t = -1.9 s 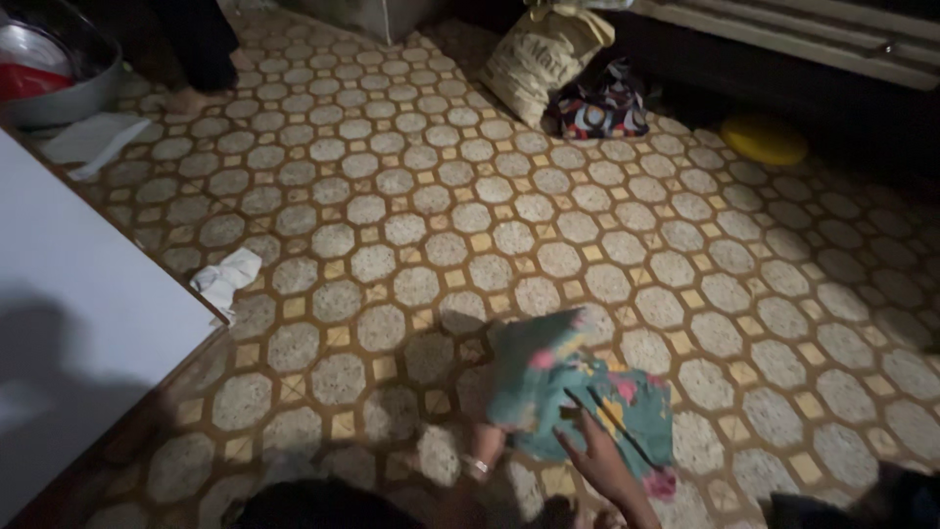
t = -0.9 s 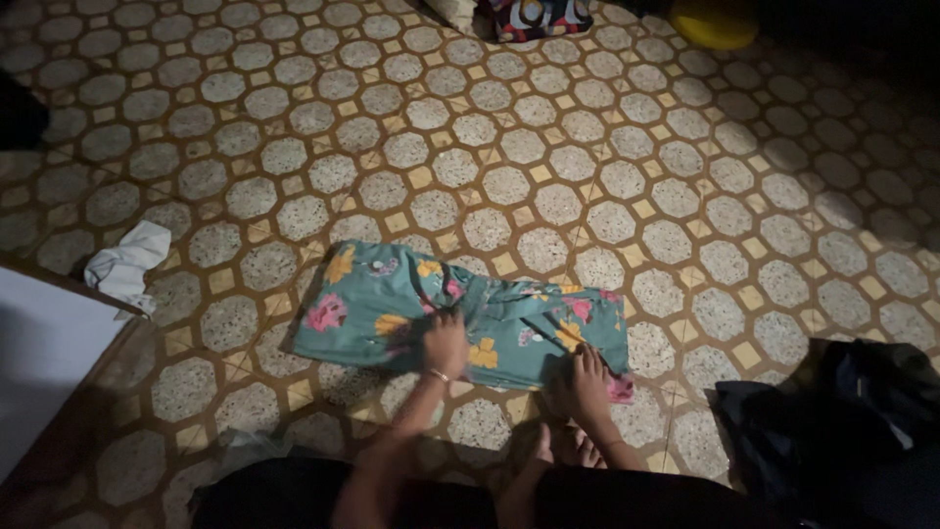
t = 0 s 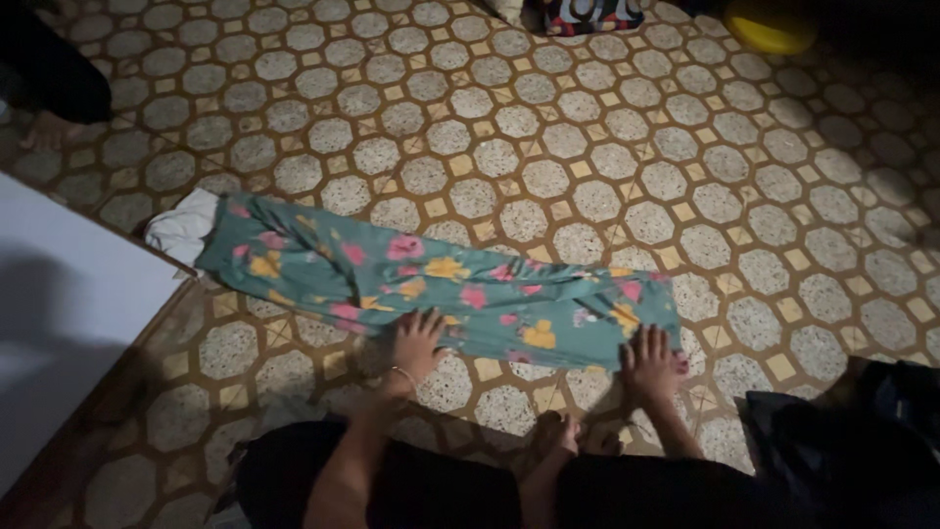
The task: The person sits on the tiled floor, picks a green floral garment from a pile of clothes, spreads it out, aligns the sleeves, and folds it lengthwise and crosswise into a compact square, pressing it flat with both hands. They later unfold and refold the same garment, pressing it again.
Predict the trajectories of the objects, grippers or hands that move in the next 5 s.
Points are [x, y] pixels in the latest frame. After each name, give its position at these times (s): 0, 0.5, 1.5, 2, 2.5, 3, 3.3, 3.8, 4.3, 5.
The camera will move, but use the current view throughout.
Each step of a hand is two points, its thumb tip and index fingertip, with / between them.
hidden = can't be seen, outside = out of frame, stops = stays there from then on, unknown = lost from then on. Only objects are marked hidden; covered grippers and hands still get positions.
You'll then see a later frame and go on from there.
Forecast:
green floral pants: [441, 294] [459, 299] [457, 302] [455, 295] [464, 285] [467, 288] [457, 281] [465, 290] [457, 294] [458, 311]
left hand: [452, 351]/[445, 316] [494, 367]/[484, 337] [439, 296]/[423, 267] [396, 295]/[373, 299] [472, 204]/[470, 192] [528, 325]/[522, 295] [540, 339]/[526, 303] [560, 373]/[566, 353] [553, 369]/[561, 361] [557, 348]/[552, 323]
right hand: [617, 348]/[634, 321] [685, 354]/[715, 337] [639, 365]/[654, 338] [641, 364]/[657, 337] [643, 359]/[662, 330] [644, 354]/[666, 322] [606, 336]/[626, 305] [593, 362]/[605, 331] [636, 376]/[659, 350] [693, 386]/[707, 380]

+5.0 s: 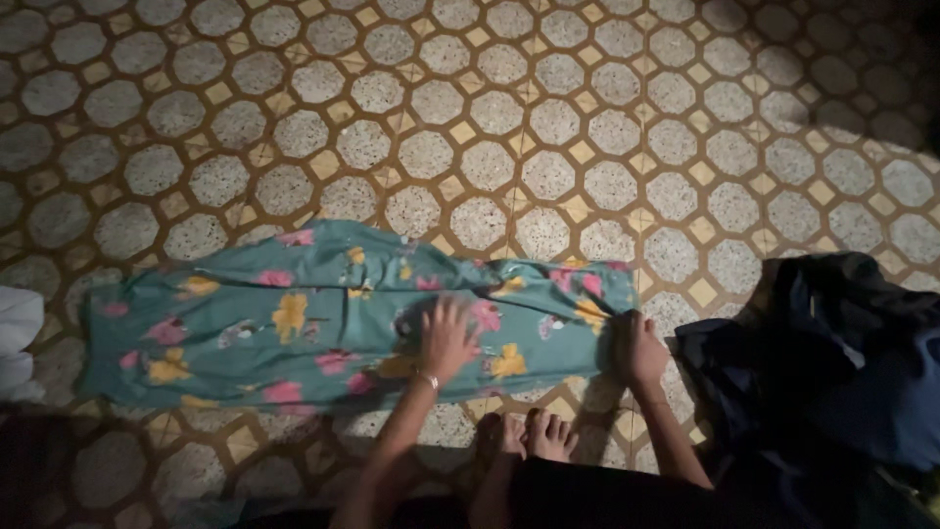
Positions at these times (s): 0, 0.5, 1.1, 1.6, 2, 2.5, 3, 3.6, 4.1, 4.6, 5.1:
green floral pants: [367, 320] [384, 317] [386, 316] [389, 325] [383, 323] [397, 315] [409, 327] [423, 329] [408, 328] stops
left hand: [479, 330]/[468, 304] [461, 257]/[445, 236] [455, 258]/[441, 233] [529, 292]/[544, 258] [461, 249]/[458, 233] [408, 214]/[395, 180] [317, 341]/[278, 324] [451, 321]/[429, 292] [270, 352]/[238, 338] [355, 346]/[325, 324] [406, 358]/[388, 331]
right hand: [618, 327]/[630, 316] [649, 336]/[670, 318] [576, 330]/[591, 297] [581, 330]/[597, 299] [577, 329]/[596, 298] [578, 328]/[596, 299] [612, 333]/[643, 303] [467, 349]/[476, 309] [597, 321]/[630, 298] [553, 311]/[579, 281] [506, 331]/[530, 293]

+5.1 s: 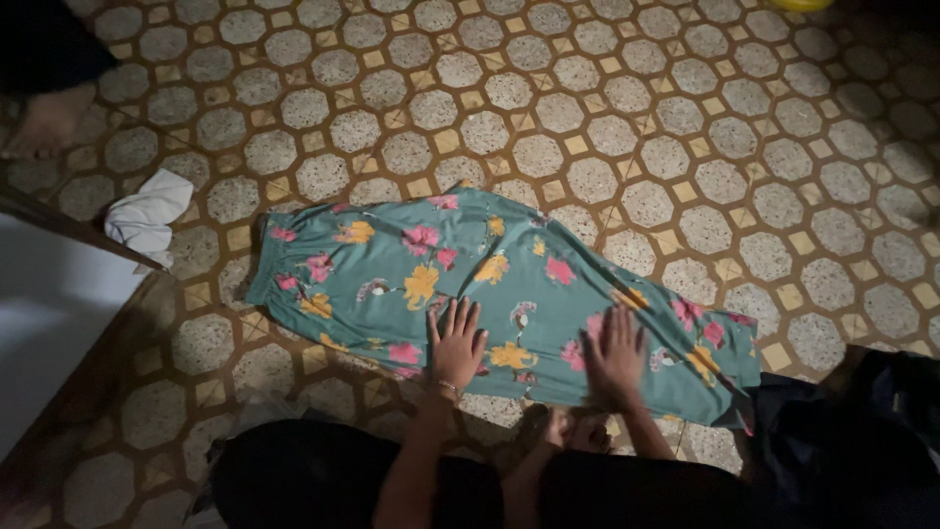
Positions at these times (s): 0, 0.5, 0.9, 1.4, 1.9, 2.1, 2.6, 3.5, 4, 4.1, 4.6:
green floral pants: [496, 301] [498, 304] [499, 304] [504, 303] [502, 305] [509, 303] [498, 304] [487, 318] [471, 325] [472, 322] [460, 322]
left hand: [486, 332]/[476, 303] [485, 336]/[475, 306] [484, 333]/[473, 305] [483, 332]/[472, 304] [476, 292]/[465, 264] [467, 250]/[463, 214] [453, 213]/[469, 181] [419, 290]/[419, 265] [486, 297]/[483, 271] [485, 296]/[480, 268] [535, 309]/[530, 280]
right hand: [586, 334]/[616, 306] [625, 345]/[657, 321] [622, 345]/[657, 317] [618, 349]/[651, 317] [627, 330]/[651, 295] [630, 310]/[637, 274] [619, 307]/[630, 279] [645, 336]/[660, 297] [676, 340]/[704, 311] [686, 337]/[708, 311] [579, 344]/[579, 305]

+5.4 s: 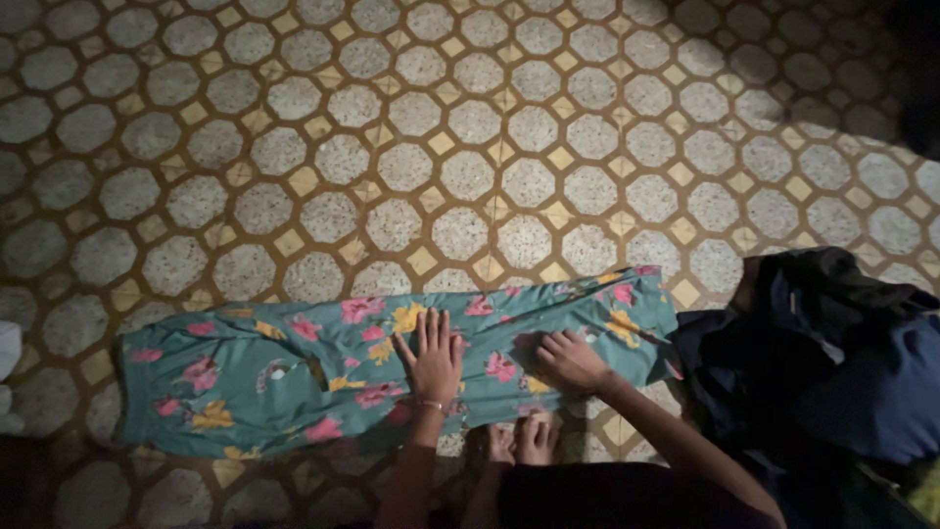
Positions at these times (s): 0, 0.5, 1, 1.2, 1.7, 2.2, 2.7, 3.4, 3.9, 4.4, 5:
green floral pants: [399, 367] [394, 366] [396, 370] [394, 370] [397, 367] [386, 369] [404, 372] [411, 364] [410, 353] [415, 355] [401, 362]
left hand: [456, 339]/[440, 313] [457, 339]/[440, 312] [459, 340]/[443, 313] [461, 342]/[445, 314] [463, 385]/[451, 348] [411, 381]/[392, 348] [276, 408]/[232, 411] [293, 395]/[251, 391] [303, 390]/[258, 379] [390, 393]/[372, 360] [384, 401]/[366, 367]
right hand: [541, 364]/[534, 342] [525, 312]/[543, 299] [599, 288]/[615, 264] [619, 276]/[642, 252] [678, 284]/[680, 280] [663, 301]/[684, 293] [655, 344]/[673, 337] [493, 368]/[493, 328] [500, 352]/[514, 312] [627, 363]/[621, 374] [639, 320]/[620, 313]

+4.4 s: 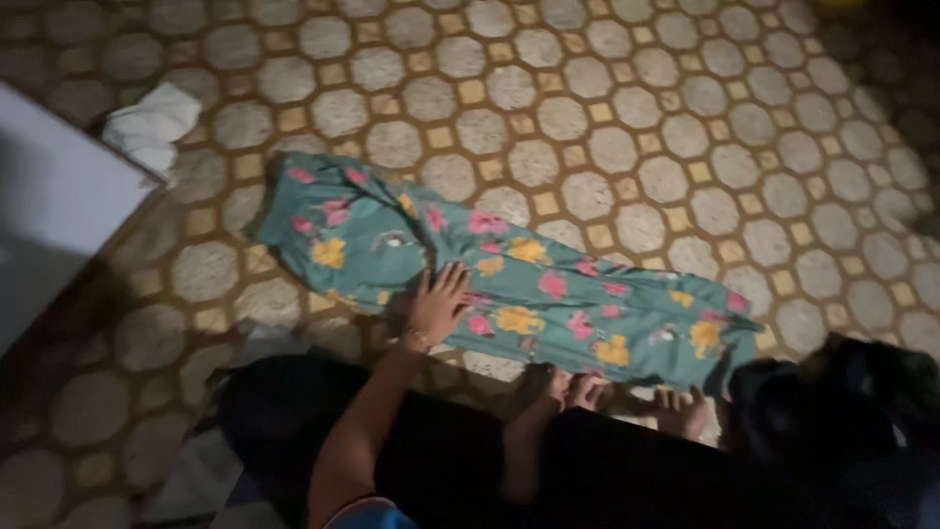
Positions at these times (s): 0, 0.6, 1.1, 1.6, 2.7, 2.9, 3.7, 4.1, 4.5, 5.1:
green floral pants: [507, 282] [490, 283] [445, 263] [434, 258] [430, 266] [422, 262] [429, 256] [433, 257] [417, 257] [400, 238]
left hand: [471, 305]/[467, 270] [465, 309]/[462, 272] [431, 267]/[462, 268] [477, 290]/[473, 282] [473, 233]/[461, 226] [460, 228]/[447, 225] [511, 276]/[500, 243] [504, 296]/[493, 262] [485, 257]/[500, 255] [451, 241]/[448, 237]
right hand: [695, 378]/[682, 385] [724, 346]/[706, 332] [564, 344]/[582, 312] [517, 359]/[532, 324] [557, 348]/[573, 325] [544, 309]/[569, 275] [529, 297]/[555, 263] [571, 316]/[615, 306] [532, 308]/[539, 282] [537, 318]/[538, 298]

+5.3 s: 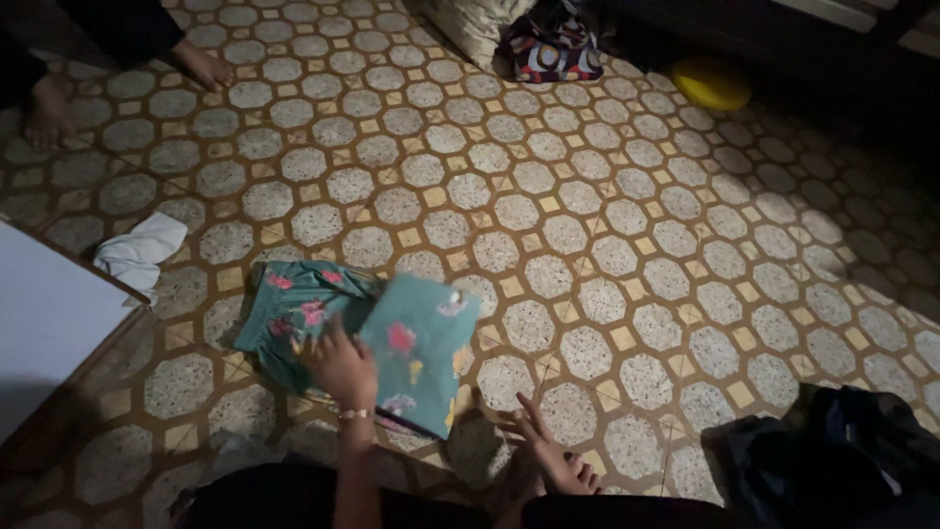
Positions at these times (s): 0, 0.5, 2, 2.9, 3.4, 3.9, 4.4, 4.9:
green floral pants: [364, 345] [356, 345] [348, 335] [484, 392] [470, 393] [518, 365] [479, 392] [482, 387]
left hand: [359, 337]/[342, 319] [443, 351]/[417, 324] [435, 330]/[416, 312] [442, 358]/[440, 359] [502, 386]/[487, 349] [475, 364]/[502, 360] [455, 358]/[423, 331] [525, 388]/[512, 360]
right hand: [521, 418]/[517, 396] [519, 434]/[519, 412] [511, 454]/[513, 427] [534, 416]/[523, 420] [525, 404]/[526, 399] [498, 390]/[496, 355] [504, 424]/[505, 414] [555, 423]/[555, 415]

